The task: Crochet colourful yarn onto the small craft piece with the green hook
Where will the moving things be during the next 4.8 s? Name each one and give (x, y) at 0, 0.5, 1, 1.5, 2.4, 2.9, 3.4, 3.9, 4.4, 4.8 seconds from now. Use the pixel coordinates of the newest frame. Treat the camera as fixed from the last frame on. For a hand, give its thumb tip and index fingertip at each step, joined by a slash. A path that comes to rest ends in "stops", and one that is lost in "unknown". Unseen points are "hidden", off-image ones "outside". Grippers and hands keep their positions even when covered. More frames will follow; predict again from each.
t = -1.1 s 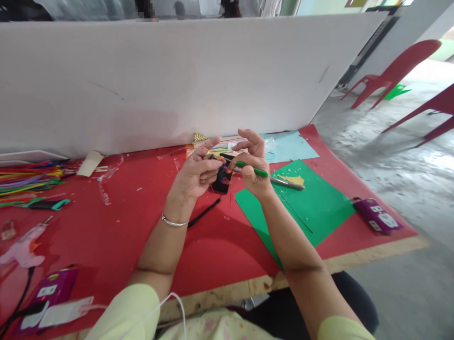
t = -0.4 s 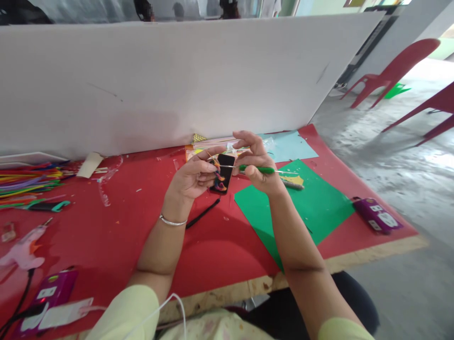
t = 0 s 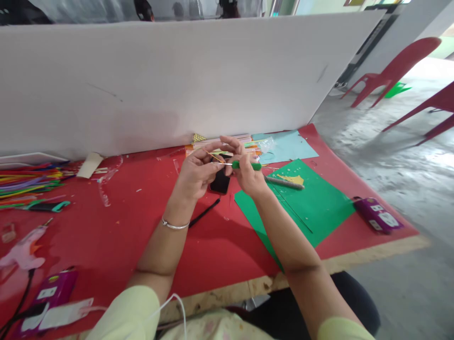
left hand: (224, 166)/(223, 144) (224, 160)/(214, 138) (228, 163)/(223, 145) (222, 154)/(223, 149) (222, 164)/(220, 152) (220, 167)/(222, 152) (220, 167)/(224, 154) (222, 166)/(224, 152) (220, 163)/(220, 153) (217, 162)/(217, 154)
right hand: (245, 152)/(223, 172) (236, 160)/(223, 171) (242, 158)/(227, 171) (252, 143)/(235, 166) (254, 139)/(237, 163) (247, 148)/(238, 168) (241, 149)/(236, 167) (246, 143)/(232, 162) (245, 143)/(231, 152) (245, 145)/(231, 154)

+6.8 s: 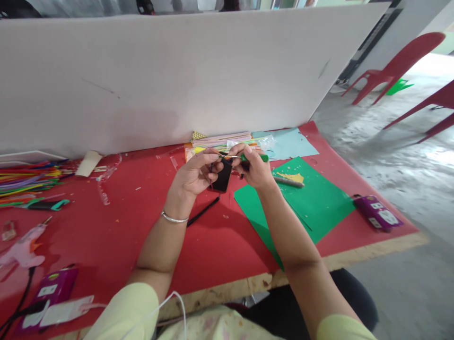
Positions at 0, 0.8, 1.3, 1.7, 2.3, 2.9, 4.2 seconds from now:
green-handled crochet hook: (253, 158) (254, 158) (254, 161) (253, 167) (240, 183) (248, 172) (244, 173)
left hand: (219, 158)/(215, 153) (220, 157)/(214, 153) (218, 153)/(213, 152) (217, 152)/(212, 151) (218, 152)/(213, 151) (223, 153)/(213, 139) (216, 158)/(212, 143)
right hand: (246, 144)/(234, 161) (244, 145)/(232, 156) (240, 149)/(229, 164) (236, 155)/(226, 165) (223, 166)/(220, 165) (234, 157)/(221, 162) (236, 176)/(221, 168)

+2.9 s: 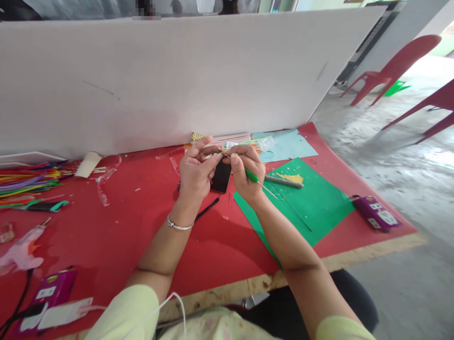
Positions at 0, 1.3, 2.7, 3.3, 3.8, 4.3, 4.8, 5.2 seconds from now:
green-handled crochet hook: (248, 173) (244, 174) (238, 180) (238, 176) stops
small craft piece with colourful yarn: (223, 154) (215, 157) (215, 161) (220, 160) (219, 162) (223, 164) stops
left hand: (223, 154)/(213, 140) (215, 159)/(212, 144) (217, 149)/(208, 137) (222, 155)/(206, 130) (217, 160)/(215, 141) (224, 159)/(217, 142) (225, 162)/(215, 135) (223, 159)/(211, 130)
right hand: (233, 158)/(221, 163) (236, 176)/(220, 168) (223, 170)/(216, 167) (229, 168)/(220, 167) (233, 177)/(220, 169) (230, 180)/(224, 165) stops

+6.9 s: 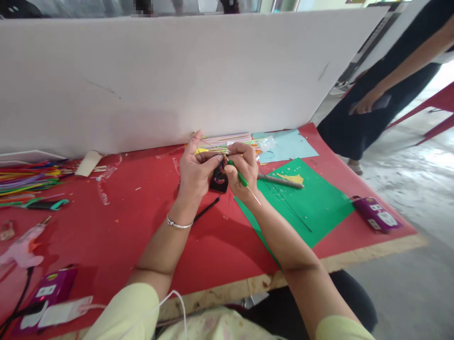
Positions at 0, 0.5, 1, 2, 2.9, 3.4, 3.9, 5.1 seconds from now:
green-handled crochet hook: (239, 175) (244, 171) (247, 174) (255, 167) hidden hidden (246, 170) (253, 171)
left hand: (224, 157)/(200, 128) (222, 160)/(215, 138) (220, 159)/(216, 143) (218, 164)/(216, 141) (222, 158)/(207, 128) (220, 154)/(195, 126) (224, 157)/(208, 129) (212, 162)/(215, 141)
right hand: (227, 170)/(223, 165) (235, 176)/(224, 166) (229, 184)/(224, 163) (238, 164)/(228, 174) unknown

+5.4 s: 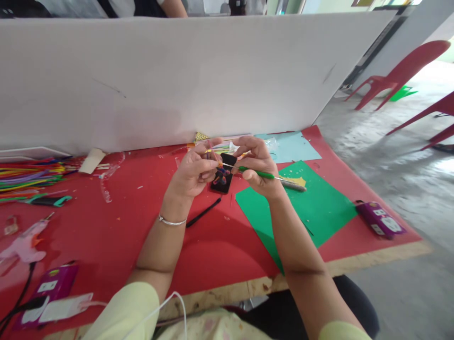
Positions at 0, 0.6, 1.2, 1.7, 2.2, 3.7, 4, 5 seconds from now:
green-handled crochet hook: (257, 172) (257, 172) (258, 170) (248, 167) (249, 169) (254, 168) (252, 169) (253, 175)
left hand: (219, 165)/(222, 143) (221, 168)/(223, 143) (217, 167)/(222, 142) (225, 160)/(216, 133) (226, 157)/(216, 132) (227, 161)/(224, 139) (222, 161)/(224, 145) (218, 162)/(219, 145)
right hand: (243, 177)/(230, 175) (243, 177)/(230, 173) (246, 167)/(232, 177) (242, 155)/(224, 168) (252, 161)/(223, 163) (251, 168)/(230, 166) (246, 170)/(229, 166) (235, 181)/(229, 165)

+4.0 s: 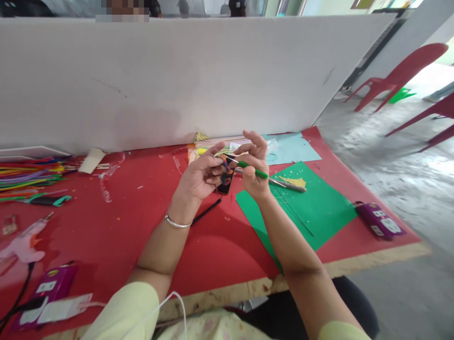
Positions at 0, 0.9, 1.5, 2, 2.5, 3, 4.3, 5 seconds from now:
small craft piece with colourful yarn: (225, 166) (221, 169) (218, 171) (219, 158) (224, 159) (225, 160) (227, 164) (225, 171)
left hand: (222, 162)/(224, 145) (219, 162)/(219, 145) (215, 163)/(217, 143) (226, 157)/(216, 135) (228, 156)/(217, 135) (224, 159)/(216, 135) (224, 169)/(227, 147) (223, 172)/(229, 156)
right hand: (247, 171)/(230, 167) (235, 181)/(229, 166) (240, 176)/(231, 172) (244, 150)/(227, 168) (245, 149)/(229, 161) (249, 148)/(233, 160) (263, 144)/(236, 170) (248, 152)/(240, 173)

